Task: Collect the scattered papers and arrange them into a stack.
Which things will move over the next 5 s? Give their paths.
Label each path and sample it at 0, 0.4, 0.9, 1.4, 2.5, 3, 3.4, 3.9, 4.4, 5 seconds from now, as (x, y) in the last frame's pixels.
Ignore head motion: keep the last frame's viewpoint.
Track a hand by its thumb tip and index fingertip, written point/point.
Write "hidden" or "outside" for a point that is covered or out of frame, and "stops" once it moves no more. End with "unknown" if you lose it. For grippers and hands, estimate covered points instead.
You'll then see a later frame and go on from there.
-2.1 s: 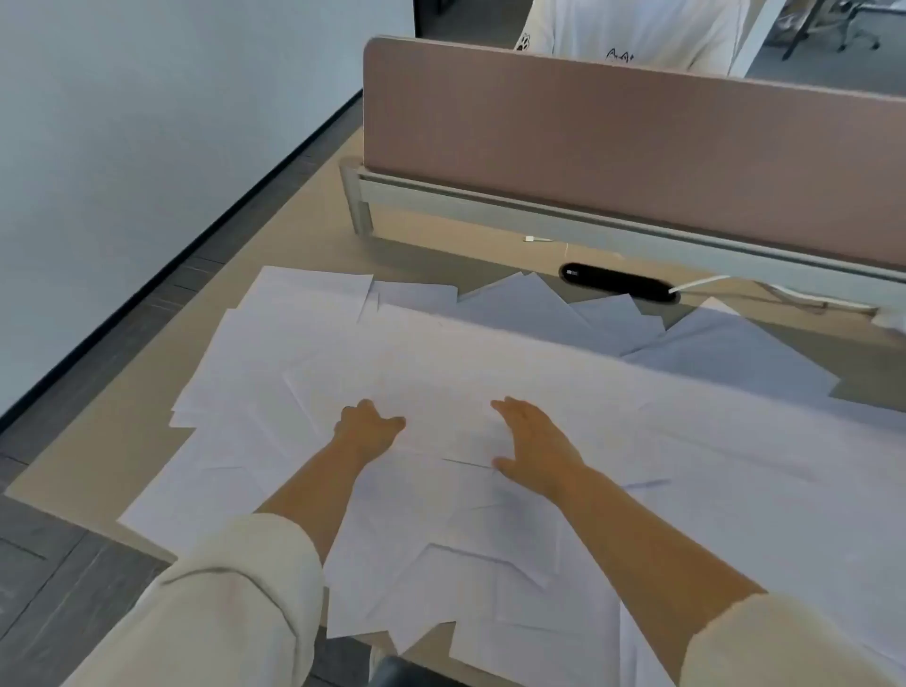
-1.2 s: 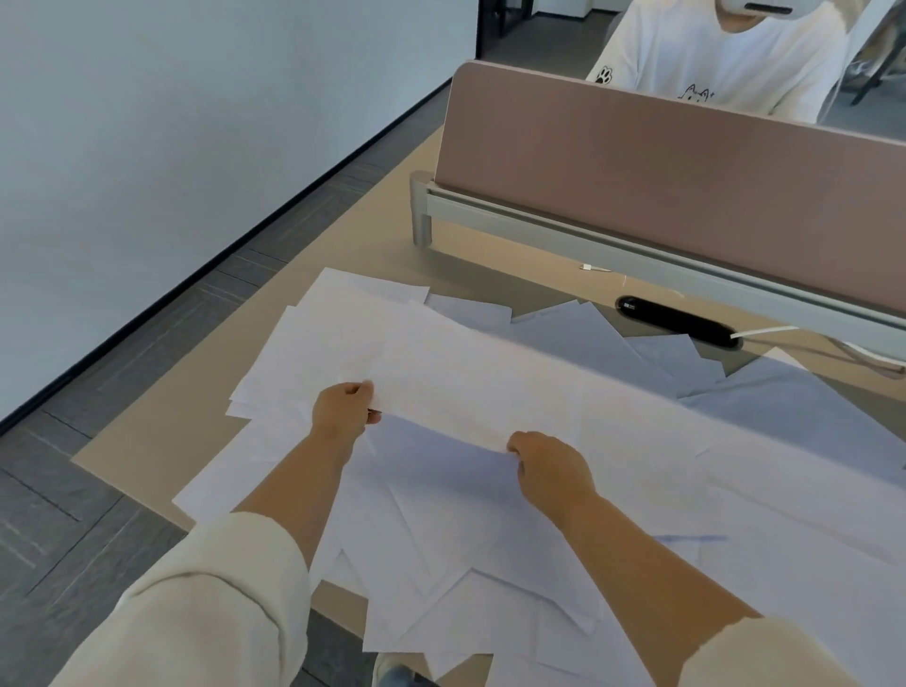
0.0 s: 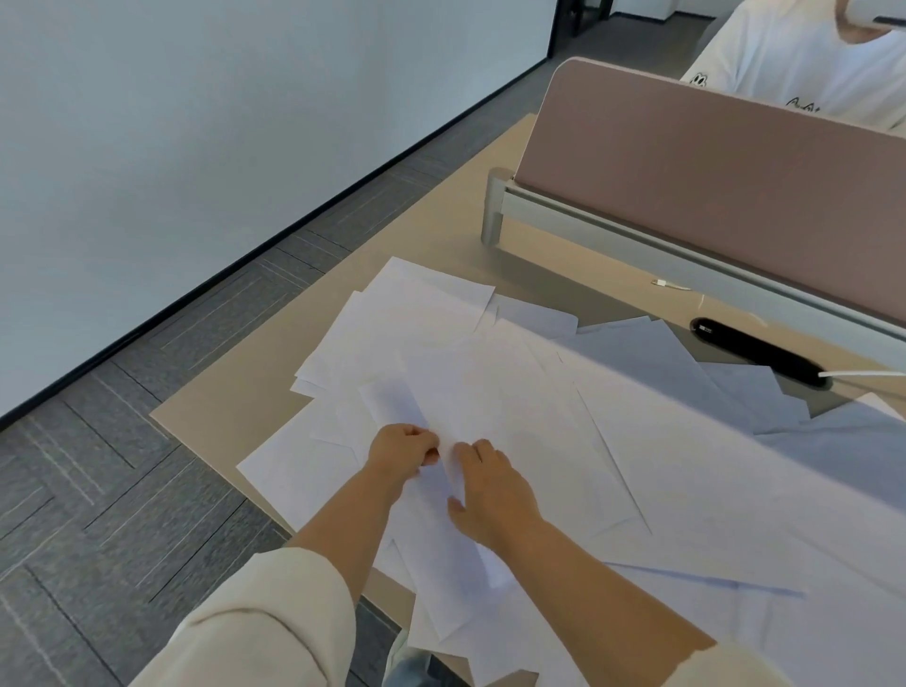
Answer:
stack of white paper sheets: (488, 432) (451, 439) (426, 468) (440, 469) (644, 430) (670, 417) (670, 413) (642, 418) (603, 449) (626, 468)
left hand: (432, 443)/(436, 450) (395, 430)/(395, 443) (372, 469)/(366, 485) (396, 443)/(386, 442) (587, 414)/(592, 395) (600, 405)/(600, 406) (603, 407)/(614, 408) (598, 408)/(600, 401) (544, 394)/(549, 378) (575, 387)/(585, 383)
right hand: (450, 491)/(457, 448) (443, 503)/(424, 482) (471, 463)/(490, 421) (498, 451)/(535, 421) (693, 475)/(709, 484) (741, 485)/(789, 494) (653, 463)/(699, 425) (666, 448)/(708, 422) (692, 476)/(738, 469) (736, 471)/(781, 469)

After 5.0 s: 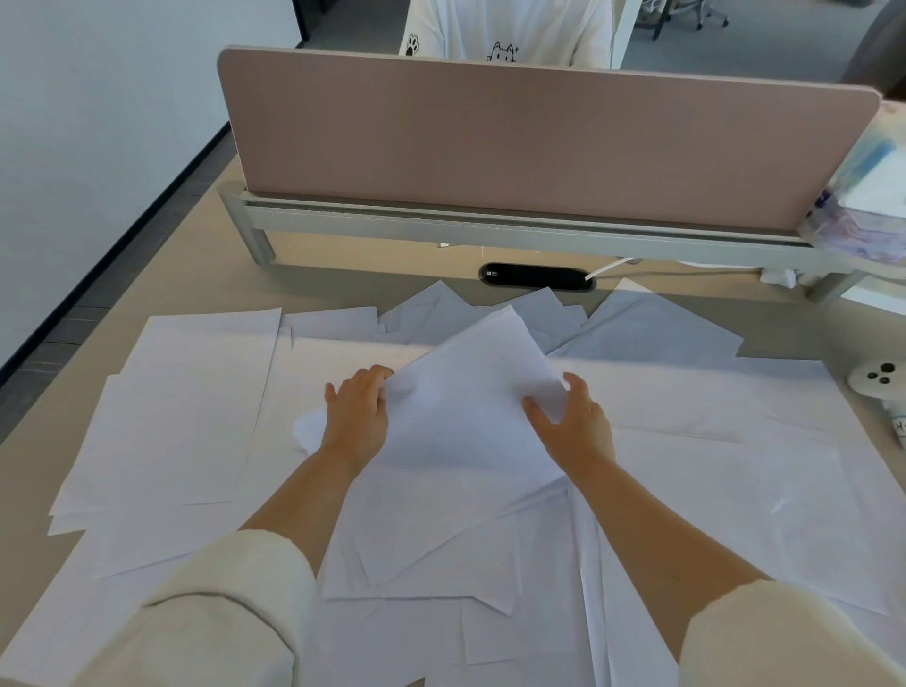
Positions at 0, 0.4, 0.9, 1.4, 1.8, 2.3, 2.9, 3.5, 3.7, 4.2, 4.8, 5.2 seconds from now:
stack of white paper sheets: (446, 439) (456, 429) (464, 445) (469, 448) (460, 434) (461, 438) (460, 442) (442, 476) (435, 475) (444, 472) (428, 455) (384, 444)
left hand: (371, 386)/(384, 376) (362, 411)/(331, 400) (370, 443)/(356, 457) (371, 451)/(361, 464) (372, 456)/(343, 464) (391, 480)/(363, 442) (330, 427)/(280, 425) (337, 461)/(343, 470) (341, 457)/(341, 445) (356, 455)/(358, 464) (367, 439)/(358, 407) (303, 420)/(293, 399)
right hand: (529, 399)/(565, 378) (578, 423)/(576, 398) (569, 423)/(579, 408) (565, 411)/(582, 410) (543, 393)/(551, 404) (597, 417)/(520, 418) (523, 440)/(518, 423) (492, 408)/(515, 389) (485, 438)/(499, 396) (505, 428)/(524, 402) (498, 411)/(528, 396) (442, 440)/(442, 427)

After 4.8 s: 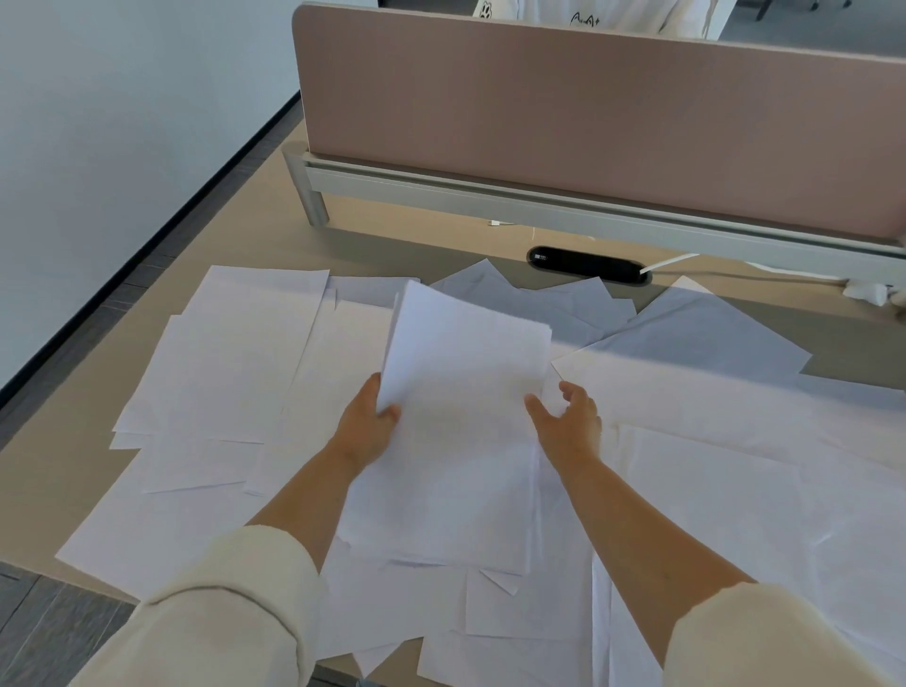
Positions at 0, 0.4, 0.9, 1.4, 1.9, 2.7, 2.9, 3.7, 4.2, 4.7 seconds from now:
stack of white paper sheets: (453, 428) (412, 411) (363, 403) (362, 404) (352, 391) (255, 334) (234, 358) (215, 347) stops
left hand: (396, 404)/(391, 373) (338, 377)/(331, 357) (273, 393)/(282, 403) (297, 399)/(270, 371) (220, 391)/(157, 379) (142, 395)/(135, 391) (111, 385)/(136, 399) (134, 381)/(115, 389) (152, 367)/(156, 372) (152, 365)/(156, 369)
right hand: (529, 395)/(562, 384) (469, 416)/(470, 403) (441, 402)/(437, 408) (433, 413)/(433, 413) (418, 395)/(412, 389) (325, 339)/(320, 338) (299, 355)/(320, 342) (294, 358)/(287, 334) (286, 358)/(278, 345) (270, 359)/(271, 353)

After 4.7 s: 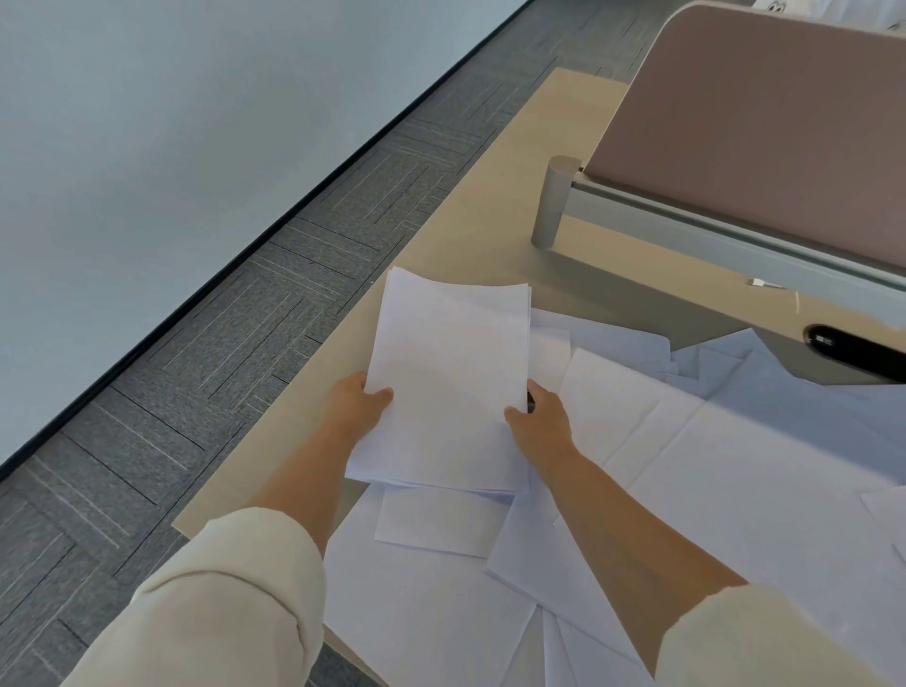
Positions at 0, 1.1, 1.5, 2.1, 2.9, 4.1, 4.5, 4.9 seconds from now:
stack of white paper sheets: (446, 382) (466, 351) (482, 307) (705, 336) (560, 463) (547, 445) (550, 442) (496, 444)
left hand: (385, 388)/(379, 388) (458, 306)/(459, 319) (475, 248)/(475, 266) (753, 238)/(718, 233) (481, 462)/(474, 451) (468, 400)/(506, 414) (492, 443)/(475, 407) (425, 414)/(418, 407)
right hand: (508, 408)/(503, 398) (540, 372)/(513, 381) (546, 368)/(523, 382) (584, 455)/(581, 449) (756, 491)/(736, 486) (590, 535)/(567, 511) (600, 462)/(633, 424) (567, 457)/(575, 433)

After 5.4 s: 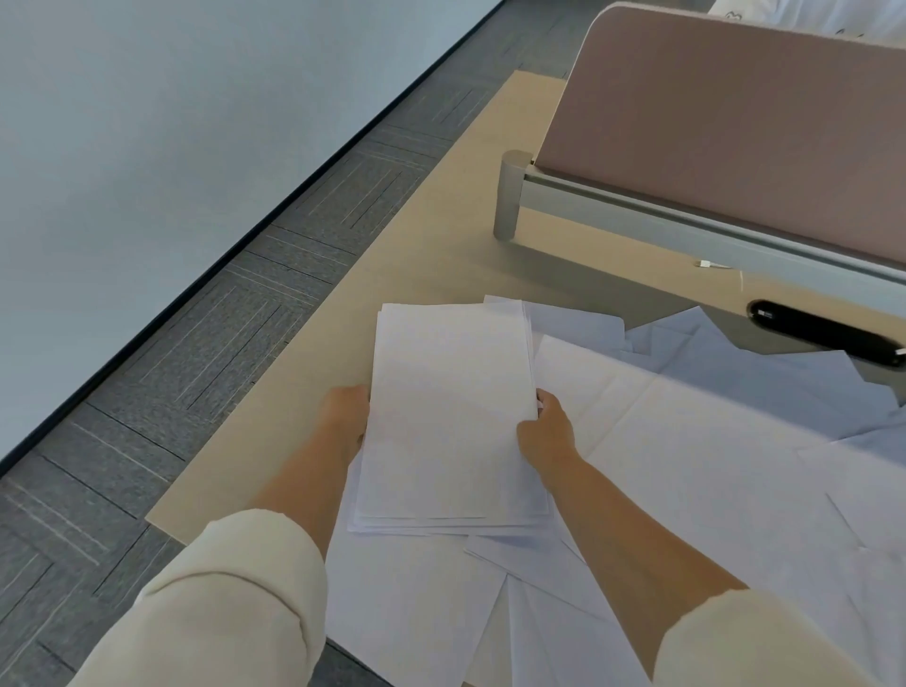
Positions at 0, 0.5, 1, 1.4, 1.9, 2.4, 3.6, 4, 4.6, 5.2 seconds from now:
stack of white paper sheets: (450, 415) (456, 415) (444, 406) (444, 524) (442, 526) (443, 529) (712, 514) (728, 470) (722, 474) (720, 448)
left hand: (362, 398)/(366, 404) (409, 402)/(411, 394) (384, 396)/(397, 395) (356, 478)/(357, 461) (348, 491)/(332, 500) (368, 490)/(350, 511) (726, 469)/(720, 434) (639, 424)/(620, 403) (642, 457)/(608, 411) (654, 405)/(644, 418)
right hand: (529, 427)/(533, 391) (513, 420)/(527, 406) (524, 395)/(498, 413) (507, 505)/(494, 499) (503, 531)/(498, 518) (496, 529)/(493, 513) (800, 505)/(791, 471) (807, 490)/(809, 479) (809, 505)/(812, 499) (783, 509)/(768, 480)

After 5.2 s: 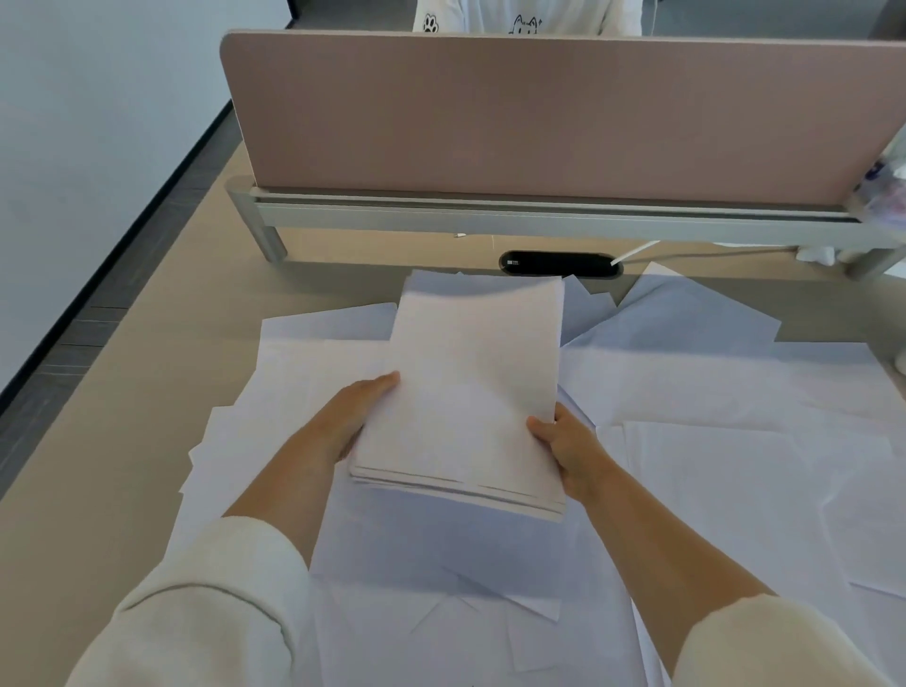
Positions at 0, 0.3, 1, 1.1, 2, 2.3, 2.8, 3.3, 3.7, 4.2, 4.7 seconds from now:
stack of white paper sheets: (467, 390) (470, 422) (736, 538) (752, 564) (741, 583) (728, 583) (713, 579) (670, 467) (664, 421) (680, 368) (681, 374)
left hand: (398, 373)/(405, 387) (415, 400)/(425, 393) (676, 527)/(684, 541) (672, 539)/(675, 553) (612, 514)/(621, 525) (609, 511)/(616, 518) (641, 509)/(642, 502) (597, 446)/(600, 416) (586, 384)/(570, 371) (558, 390)/(564, 401) (587, 386)/(591, 388)
right hand: (527, 421)/(514, 401) (534, 443)/(522, 423) (786, 488)/(782, 489) (802, 514)/(805, 527) (829, 540)/(816, 539) (818, 538)/(794, 516) (808, 550)/(780, 501) (746, 493)/(743, 479) (725, 465)/(712, 440) (702, 417)/(707, 400) (705, 424)/(713, 433)

